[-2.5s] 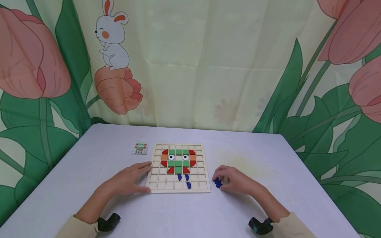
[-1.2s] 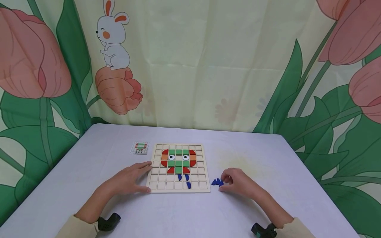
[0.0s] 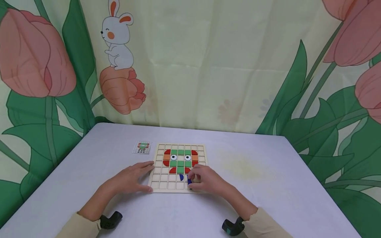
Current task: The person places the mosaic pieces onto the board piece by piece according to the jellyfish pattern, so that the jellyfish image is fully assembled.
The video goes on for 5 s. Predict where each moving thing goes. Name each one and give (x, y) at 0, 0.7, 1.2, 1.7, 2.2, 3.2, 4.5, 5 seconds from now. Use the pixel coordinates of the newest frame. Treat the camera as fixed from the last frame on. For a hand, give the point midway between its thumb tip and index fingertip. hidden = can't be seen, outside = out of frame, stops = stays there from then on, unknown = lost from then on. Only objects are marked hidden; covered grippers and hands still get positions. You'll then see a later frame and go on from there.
blue half-circle mosaic piece: (189, 181) (182, 184) stops
blue half-circle mosaic piece: (220, 181) (220, 181) (220, 181) (220, 181) (220, 181) (219, 180) (215, 180) (207, 177)
right hand: (189, 185) (181, 188) (181, 187) (181, 187) (181, 188) (217, 182) (215, 183) (207, 180)

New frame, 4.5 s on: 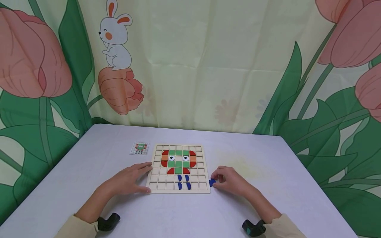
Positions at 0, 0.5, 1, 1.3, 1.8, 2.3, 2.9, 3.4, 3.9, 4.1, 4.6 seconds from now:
blue half-circle mosaic piece: (214, 180) (205, 178) (187, 177) (178, 177) (172, 178) stops
blue half-circle mosaic piece: (211, 183) (211, 183) hidden hidden hidden hidden (211, 184) (211, 184) (211, 184) (211, 182) (190, 180)
right hand: (213, 183) (205, 181) (187, 180) (178, 180) (172, 180) (186, 179) (212, 183) (211, 186) (212, 187) (210, 185) (191, 183)

